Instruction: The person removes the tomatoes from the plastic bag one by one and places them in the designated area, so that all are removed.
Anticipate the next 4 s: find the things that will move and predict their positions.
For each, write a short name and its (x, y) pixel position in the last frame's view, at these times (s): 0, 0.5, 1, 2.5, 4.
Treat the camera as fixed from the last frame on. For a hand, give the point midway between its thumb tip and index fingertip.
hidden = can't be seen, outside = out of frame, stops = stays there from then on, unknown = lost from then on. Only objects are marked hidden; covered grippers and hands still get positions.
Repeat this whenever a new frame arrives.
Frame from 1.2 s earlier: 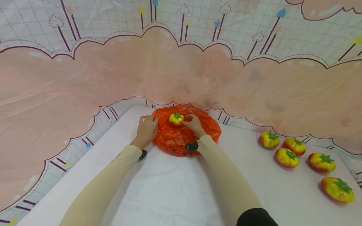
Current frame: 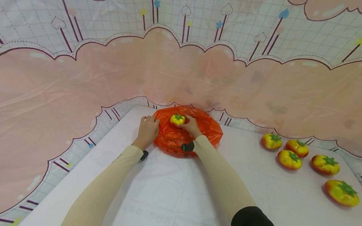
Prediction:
yellow-red tomato: (178, 120) (175, 122) (172, 124) (193, 122) (247, 134)
right hand: (177, 120) (175, 121) (171, 123) (192, 121) (247, 132)

